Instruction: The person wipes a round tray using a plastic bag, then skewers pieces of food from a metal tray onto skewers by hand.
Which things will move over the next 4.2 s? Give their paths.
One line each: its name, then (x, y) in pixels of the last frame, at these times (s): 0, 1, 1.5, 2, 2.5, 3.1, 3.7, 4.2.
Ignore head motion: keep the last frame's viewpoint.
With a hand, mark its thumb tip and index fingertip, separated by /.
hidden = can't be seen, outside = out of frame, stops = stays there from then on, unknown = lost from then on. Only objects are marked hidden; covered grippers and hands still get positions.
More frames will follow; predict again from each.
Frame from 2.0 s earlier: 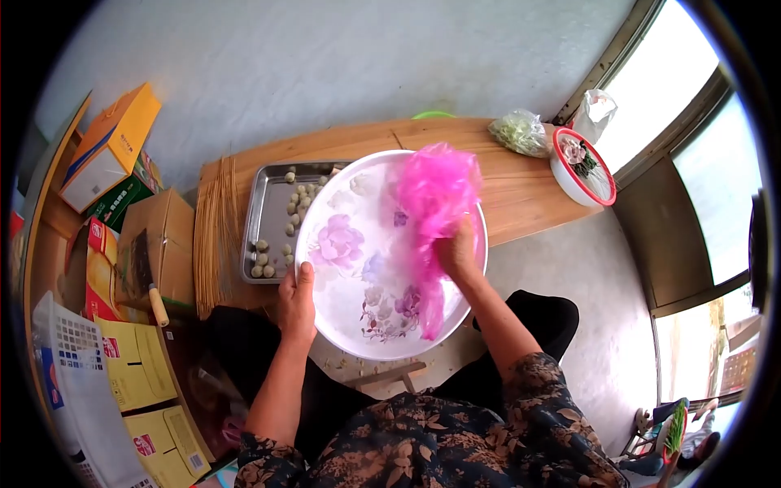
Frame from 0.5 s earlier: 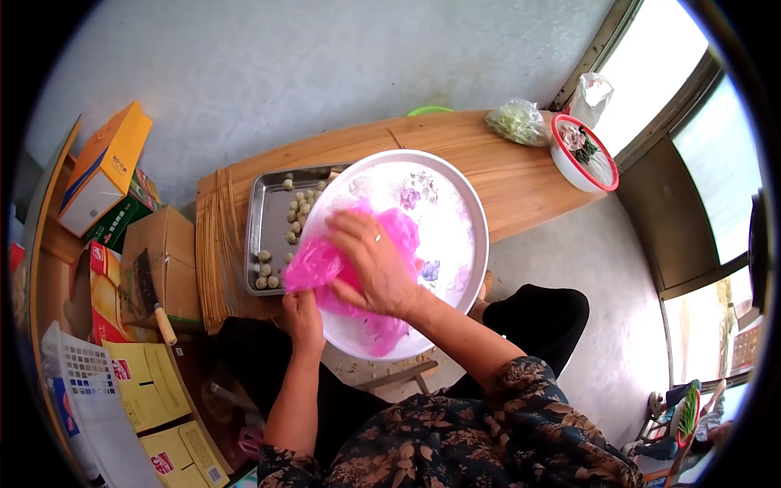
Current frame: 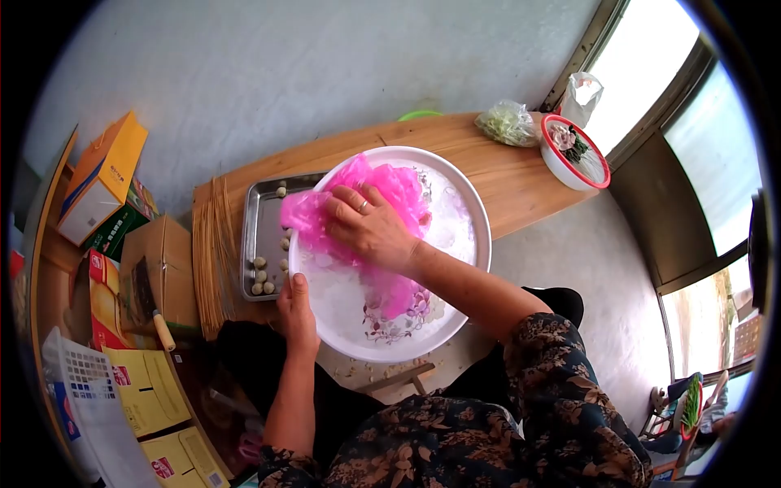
round white floral tray: (389, 254) (349, 218) (368, 228) (330, 230) (363, 246) (369, 246) (379, 253) (367, 229)
pink plastic bag: (369, 220) (395, 302) (340, 282) (436, 325) (407, 217) (380, 217) (360, 245) (364, 301)
left hand: (294, 275)/(307, 268) (267, 275)/(271, 258) (274, 274)/(288, 262) (252, 284)/(256, 266) (266, 281)/(279, 270) (287, 282)/(294, 268) (294, 281)/(302, 274) (267, 276)/(279, 260)
right hand: (342, 237)/(328, 221) (390, 304)/(390, 295) (335, 315)/(327, 306) (430, 309)/(424, 307) (423, 181)/(422, 169) (367, 188)/(366, 170) (340, 237)/(327, 221) (354, 320)/(337, 311)

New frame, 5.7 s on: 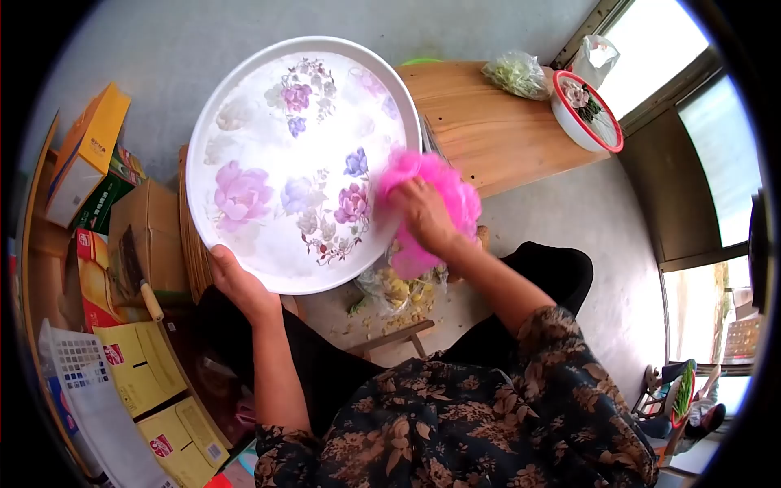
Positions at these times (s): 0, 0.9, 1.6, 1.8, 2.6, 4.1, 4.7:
round white floral tray: (304, 165) (373, 196) (294, 166) (285, 156) (515, 153) (495, 149) (495, 149)
pink plastic bag: (427, 205) (363, 186) (392, 290) (416, 324) (520, 239) (438, 243) (146, 345)
left hand: (213, 248)/(224, 223) (266, 235)/(278, 221) (209, 236)/(218, 219) (197, 240)/(210, 218) (357, 238)/(354, 224) (495, 336)/(523, 320) (160, 373)/(131, 362)
right hand: (402, 211)/(389, 199) (327, 196)/(320, 186) (382, 293)/(374, 285) (412, 270)/(397, 259) (505, 225)/(498, 221) (489, 188)/(448, 181) (228, 240)/(207, 232)

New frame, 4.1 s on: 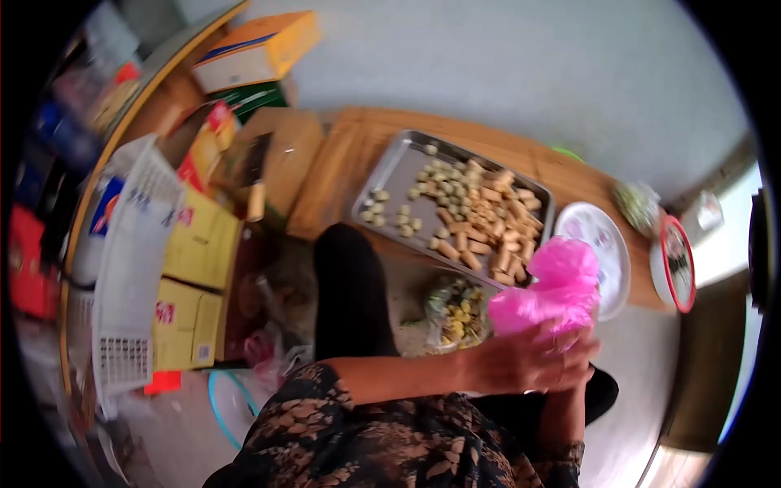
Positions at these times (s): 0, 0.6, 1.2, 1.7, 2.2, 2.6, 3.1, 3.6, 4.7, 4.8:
pink plastic bag: (549, 293) (316, 217) (234, 209) (245, 229) (253, 228) stops
left hand: (554, 377)/(584, 367) (297, 246)/(280, 217) (245, 228)/(232, 205) (250, 227)/(245, 217) (253, 217)/(249, 197) (248, 243)/(247, 234) (236, 240)/(238, 238) (434, 266)/(442, 240) (443, 273)/(452, 255) (444, 274)/(453, 255)
right hand: (595, 275)/(571, 256) (477, 195)/(440, 180) (497, 292)/(489, 292) (482, 343)/(474, 345) (486, 349)/(478, 350) (508, 339)/(501, 338) (532, 310)/(525, 309) (534, 293)/(523, 295) (550, 295)/(546, 299) (548, 293)/(545, 298)

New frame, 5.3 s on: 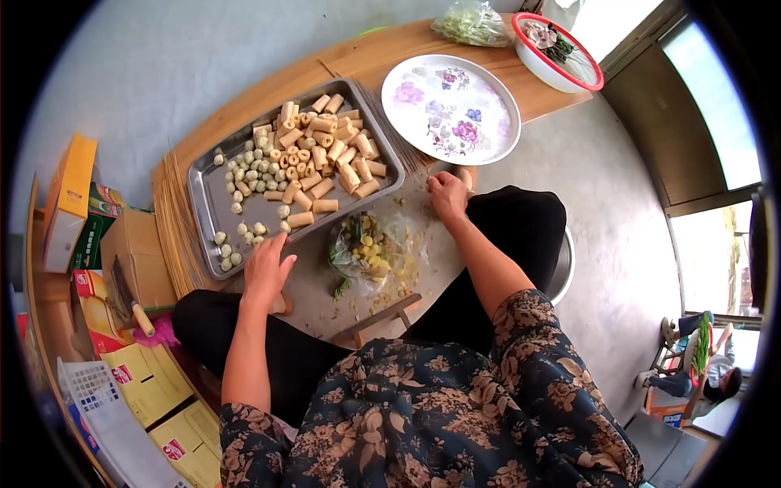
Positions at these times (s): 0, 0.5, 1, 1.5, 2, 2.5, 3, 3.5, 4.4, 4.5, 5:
thin metal skewer: (427, 177) (430, 177) (338, 275) (356, 257) (384, 217) (376, 242) (366, 268) (367, 268) (362, 261) (361, 261) (371, 227)
tan tube-shaped food piece: (299, 220) (299, 220) (299, 220) (299, 220) (303, 219) (300, 200) (291, 204) (290, 199) (306, 206) (310, 204) (350, 188)
left hand: (292, 258)/(286, 235) (291, 243)/(287, 231) (318, 237)/(334, 230) (361, 270)/(355, 269) (292, 222)/(291, 211) (287, 203)/(287, 198) (269, 208)/(278, 204) (268, 203)/(277, 203) (284, 206)/(290, 205) (288, 206)/(294, 205) (314, 201)/(314, 196)
right hand: (431, 179)/(431, 183) (443, 193)/(437, 198) (387, 300)/(384, 309) (349, 254)/(344, 249) (371, 168)/(358, 180) (353, 204)/(341, 210) (330, 243)/(318, 244) (330, 241)/(318, 242) (330, 237)/(319, 237) (330, 237)/(319, 237) (352, 201)/(346, 210)

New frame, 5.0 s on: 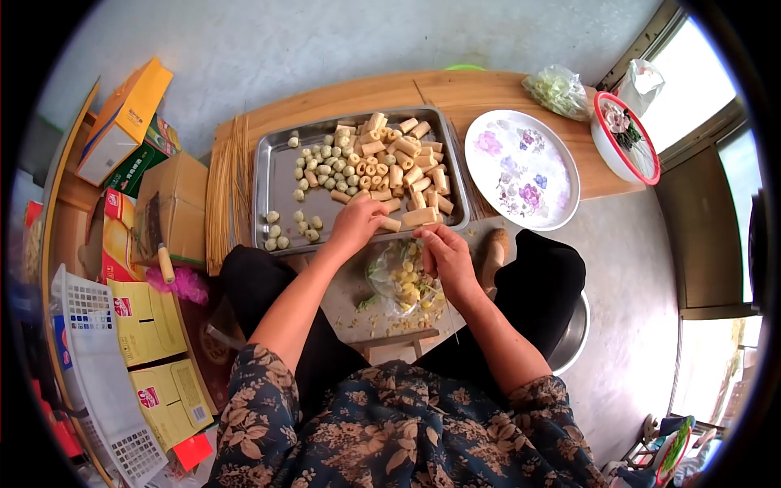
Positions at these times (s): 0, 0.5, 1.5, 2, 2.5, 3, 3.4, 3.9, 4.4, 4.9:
thin metal skewer: (436, 262) (446, 264) (410, 273) (411, 274) (412, 274) (411, 262) (418, 264) (428, 256) (416, 265) (415, 265)
tan tube-shaped food piece: (419, 217) (430, 216) (390, 236) (390, 237) (391, 237) (393, 231) (402, 232) (417, 224) (398, 236) (397, 239)
tan tube-shaped food piece: (389, 223) (390, 204) (363, 196) (363, 195) (370, 197) (389, 215) (399, 222) (413, 213) (390, 225) (389, 228)
tan tube-shaped food piece: (368, 213) (368, 213) (368, 213) (368, 213) (368, 213) (368, 213) (368, 213) (371, 213) (361, 192) (364, 196)
left hand: (383, 219)/(384, 214) (381, 211)/(381, 201) (352, 198)/(360, 197) (352, 198)/(359, 199) (358, 201)/(363, 201) (378, 216)/(384, 215) (385, 219)/(393, 221) (361, 219)/(371, 206) (355, 191)/(363, 188) (356, 193)/(363, 191)
right hand: (426, 233)/(417, 239) (437, 233)/(428, 239) (404, 253)/(395, 258) (404, 253)/(396, 258) (405, 252)/(397, 258) (406, 245)/(398, 252) (410, 241)/(403, 250) (425, 237)/(413, 240) (410, 251)/(399, 253) (409, 254)/(398, 255)

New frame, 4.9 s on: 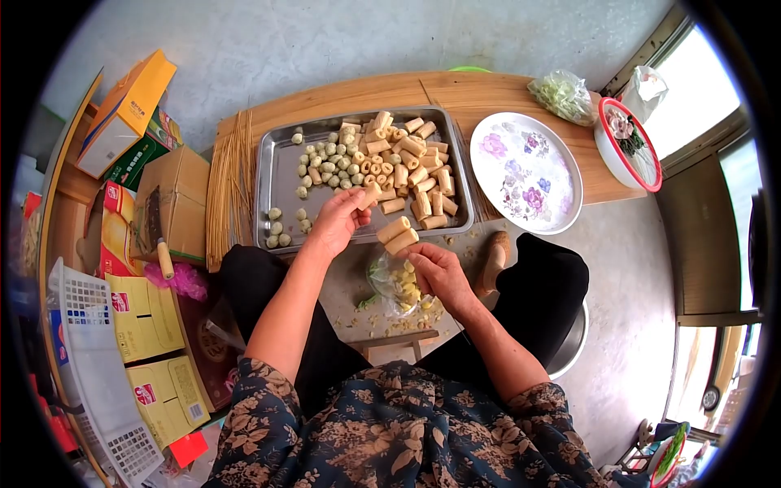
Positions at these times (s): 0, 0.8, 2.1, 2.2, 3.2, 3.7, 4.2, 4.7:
thin metal skewer: (419, 268) (415, 265) (416, 258) (412, 261) (411, 258) (411, 258) (412, 241) (512, 171)
tan tube-shaped food piece: (402, 242) (401, 239) (405, 240) (399, 244) (399, 243) (399, 243) (399, 220) (506, 152)
tan tube-shaped food piece: (393, 229) (393, 228) (397, 228) (392, 232) (392, 231) (392, 231) (390, 209) (503, 142)
tan tube-shaped food piece: (369, 196) (381, 204) (391, 217) (386, 221) (385, 220) (385, 220) (383, 197) (501, 133)
tan tube-shaped food piece: hidden hidden (365, 192) (364, 193) (378, 205) (381, 208) (375, 186) (496, 125)
left hand: (360, 193)/(368, 192) (374, 201)/(379, 199) (363, 197)/(359, 196) (360, 194)/(361, 192) (370, 200)/(375, 200) (378, 206)/(381, 205) (356, 184)/(364, 183) (368, 191)/(376, 191)
right hand: (412, 257)/(401, 257) (411, 255)/(402, 258) (414, 252)/(406, 257) (409, 256)/(402, 260) (408, 256)/(402, 259) (408, 254)/(402, 259) (423, 254)/(418, 255) (514, 180)/(510, 181)

